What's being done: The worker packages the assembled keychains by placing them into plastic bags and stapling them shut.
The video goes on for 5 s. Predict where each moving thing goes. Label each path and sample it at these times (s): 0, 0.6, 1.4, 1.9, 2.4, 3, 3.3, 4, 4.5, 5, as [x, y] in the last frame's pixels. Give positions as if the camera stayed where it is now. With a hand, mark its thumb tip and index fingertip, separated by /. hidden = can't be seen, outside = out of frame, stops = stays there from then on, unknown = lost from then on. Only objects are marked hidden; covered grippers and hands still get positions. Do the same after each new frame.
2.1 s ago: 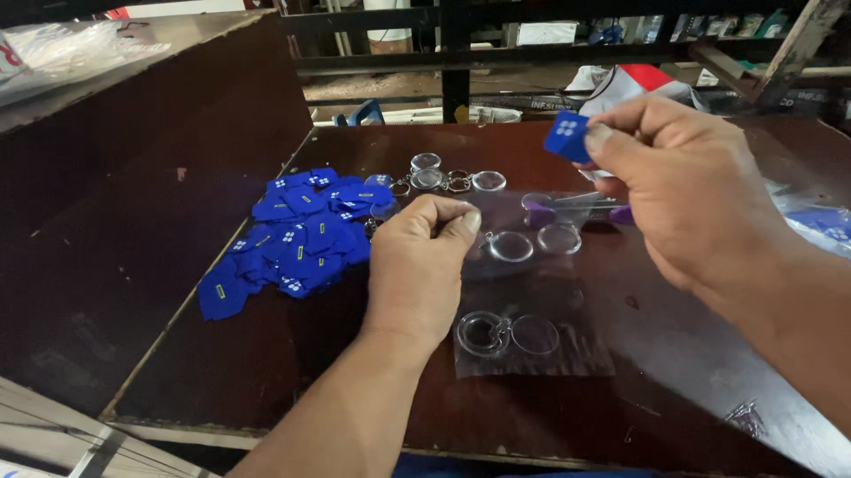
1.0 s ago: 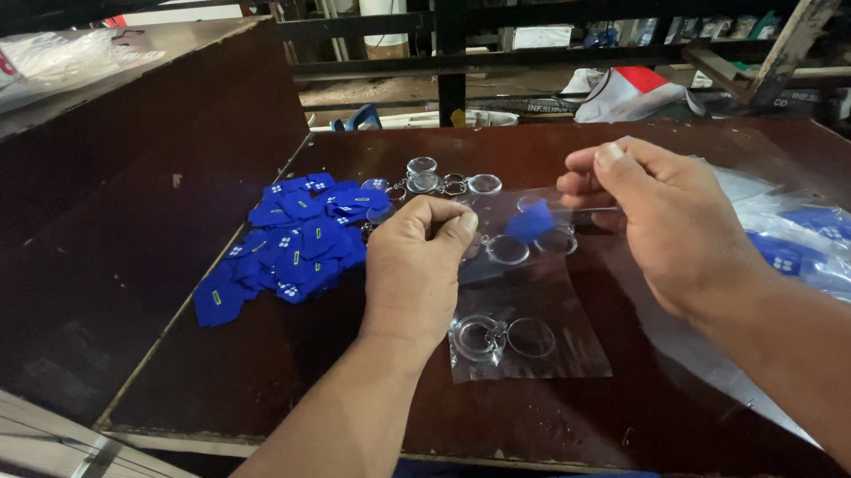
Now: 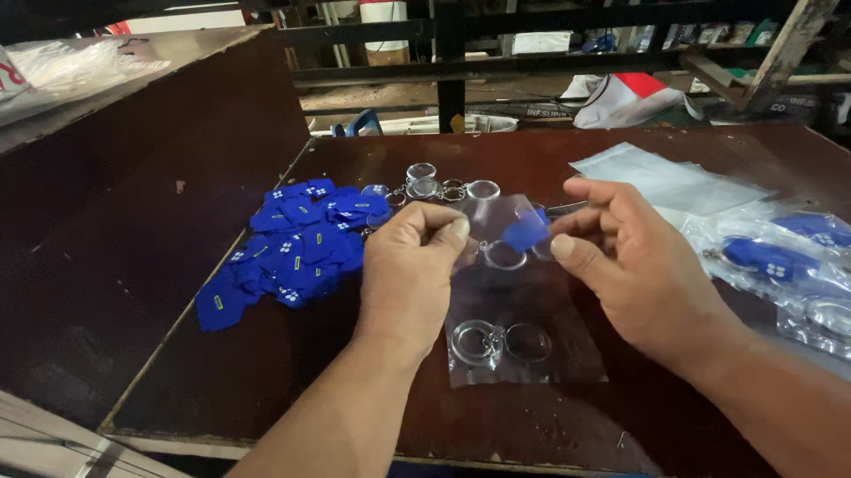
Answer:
clear plastic bag with keychain inside: [519, 292] [499, 302] [510, 301] [465, 267] [450, 272] [476, 269] [484, 268] [484, 270] [490, 270] [496, 272]
blue fabric tag with white logo: [527, 231] [527, 231] [527, 231] [489, 227] [506, 237] [527, 249] [538, 256] [533, 267] [555, 238] [564, 224]
left hand: [466, 224]/[470, 224] [456, 222]/[459, 227] [451, 220]/[456, 224] [395, 207]/[406, 219] [401, 205]/[412, 223] [411, 210]/[420, 226] [412, 212]/[418, 224] [418, 211]/[425, 221] [430, 209]/[435, 209] [451, 233]/[460, 233]
right hand: [560, 244]/[568, 190] [539, 259]/[525, 253] [558, 249]/[520, 218] [530, 257]/[505, 224] [501, 261]/[471, 248] [552, 264]/[510, 233] [586, 240]/[565, 218] [556, 269]/[556, 283] [580, 227]/[585, 235] [593, 233]/[575, 215]

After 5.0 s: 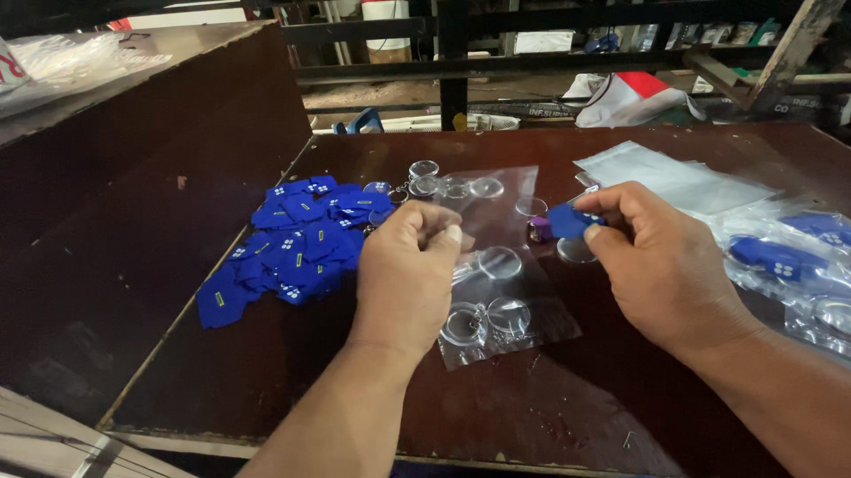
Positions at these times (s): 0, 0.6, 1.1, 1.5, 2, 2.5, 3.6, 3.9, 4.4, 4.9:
clear plastic bag with keychain inside: [500, 270] [506, 268] [507, 266] [506, 271] [513, 280] [535, 280] stops
blue fabric tag with white logo: [569, 222] [571, 227] [591, 224] [605, 204] [561, 233] [565, 233] [566, 229] [562, 233] [594, 192] [599, 197]
left hand: [455, 230]/[463, 230] [459, 234]/[471, 226] [464, 235]/[473, 227] [458, 232]/[466, 219] [472, 235]/[482, 231] [492, 230]/[491, 231] [497, 255]/[494, 238] [489, 235]/[485, 264] [473, 235]/[479, 241] [483, 241]/[487, 247]
right hand: [598, 231]/[580, 213] [595, 221]/[591, 233] [593, 219]/[590, 226] [618, 197]/[611, 210] [577, 239]/[564, 245] [579, 236]/[564, 250] [580, 235]/[561, 240] [576, 237]/[554, 239] [613, 209]/[594, 201] [618, 202]/[612, 197]

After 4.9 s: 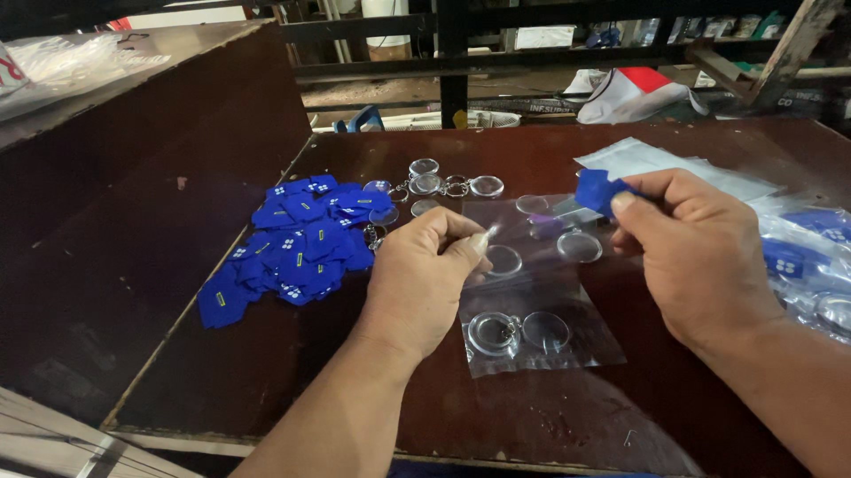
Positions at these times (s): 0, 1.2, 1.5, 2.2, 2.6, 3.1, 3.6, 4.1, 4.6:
blue fabric tag with white logo: [600, 194] [539, 174] [535, 188] [539, 320] [528, 308] [549, 287] [558, 258] [586, 230] [598, 215]
left hand: [483, 239]/[488, 245] [482, 235]/[481, 243] [474, 229]/[481, 246] [468, 221]/[472, 235] stops
right hand: [619, 199]/[613, 194] [560, 165]/[553, 169] [553, 182]/[543, 185] [623, 188]/[593, 189] [529, 321]/[527, 301] [549, 300]/[560, 291] [579, 262]/[559, 255] [601, 234]/[590, 220] [612, 222]/[607, 203]

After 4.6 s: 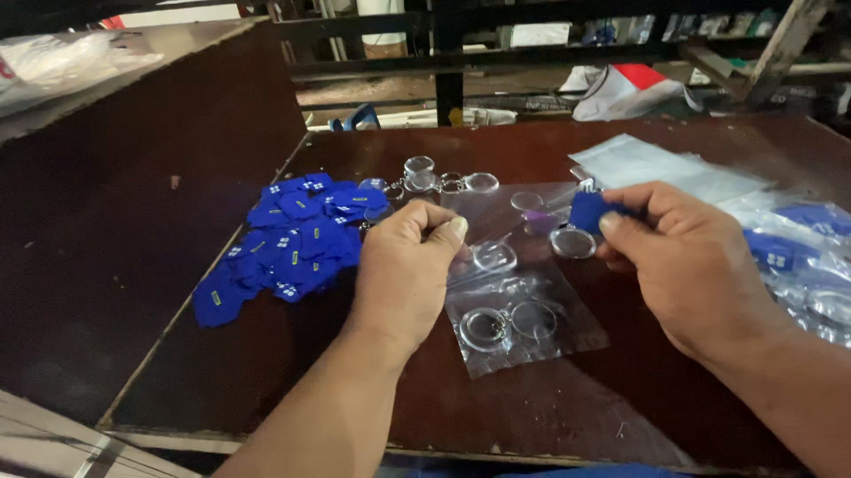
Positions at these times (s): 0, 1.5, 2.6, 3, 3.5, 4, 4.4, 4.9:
clear plastic bag with keychain inside: [519, 279] [523, 295] [521, 292] [527, 289] [516, 286] [494, 266] [485, 273] [495, 270]
blue fabric tag with white logo: [590, 212] [533, 196] [548, 193] [508, 249] [508, 249] [508, 249] [515, 247] [525, 264]
left hand: [461, 223]/[464, 237] [465, 241]/[472, 252] [475, 239]/[481, 251] [477, 236]/[482, 250] [466, 230]/[472, 240] [435, 214]/[441, 227] [440, 218]/[443, 229] [442, 218]/[448, 228]
right hand: [604, 220]/[598, 200] [532, 217]/[528, 221] [555, 205]/[539, 233] [604, 173]/[547, 209] [656, 177]/[614, 192] [573, 240]/[553, 222] [537, 257]/[519, 225] [542, 263]/[537, 265]

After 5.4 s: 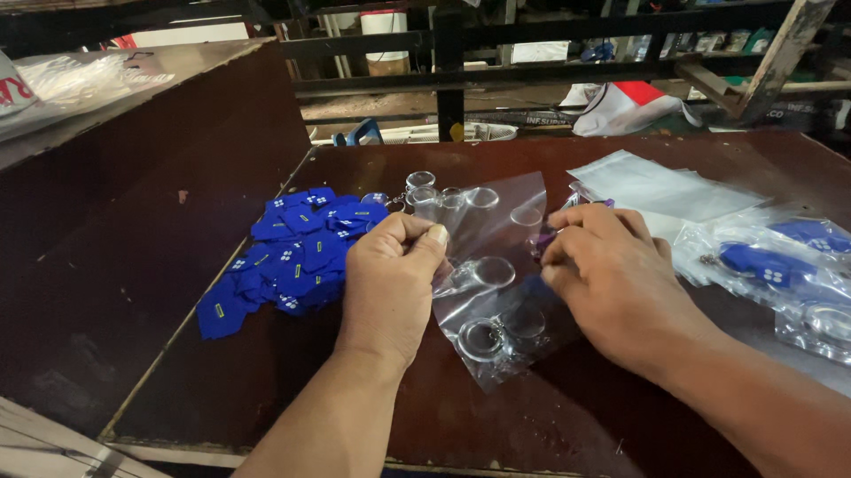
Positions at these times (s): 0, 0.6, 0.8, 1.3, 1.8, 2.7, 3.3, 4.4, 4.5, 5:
blue fabric tag with white logo: [535, 284] [535, 284] [540, 280] [574, 253] [598, 230] [608, 217] [557, 263] [580, 246] [585, 239] [574, 232]
right hand: [552, 274]/[549, 275] [552, 289]/[557, 290] [563, 274]/[565, 273] [591, 247]/[583, 233] [604, 239]/[594, 215] [611, 225]/[600, 232] [566, 271]/[549, 274] [589, 252]/[568, 232] [594, 241]/[591, 235] [589, 245]/[591, 230]

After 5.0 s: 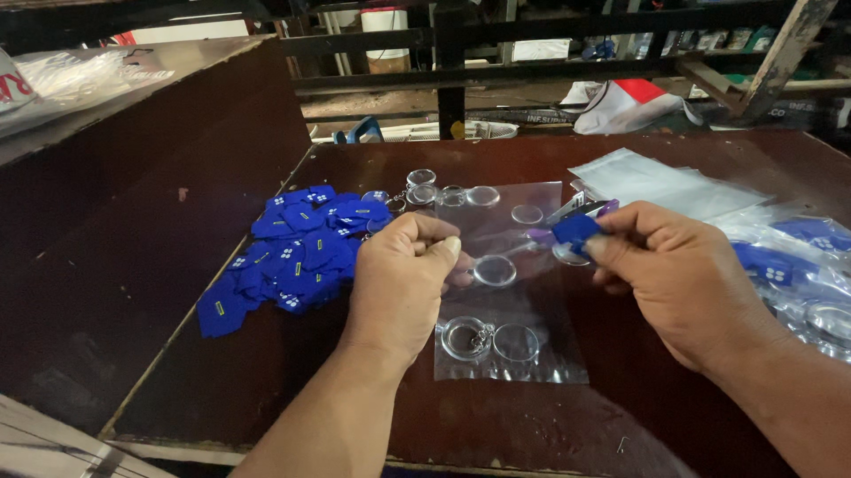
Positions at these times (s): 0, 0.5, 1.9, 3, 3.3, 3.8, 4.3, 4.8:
clear plastic bag with keychain inside: [507, 284] [507, 288] [508, 292] [479, 283] [484, 286] [485, 282] stops
blue fabric tag with white logo: [576, 232] [574, 160] [521, 204] [486, 261] [486, 261] [498, 274] [516, 278] [564, 230]
left hand: [455, 242]/[459, 239] [460, 237]/[463, 245] [464, 240]/[467, 247] [429, 222]/[434, 224] [441, 230]/[447, 233] stops
right hand: [590, 246]/[593, 230] [590, 168]/[582, 165] [537, 190]/[529, 209] [565, 252]/[536, 239] [512, 269]/[512, 262] [525, 272]/[527, 281] [530, 273]/[539, 276] [577, 239]/[557, 209]

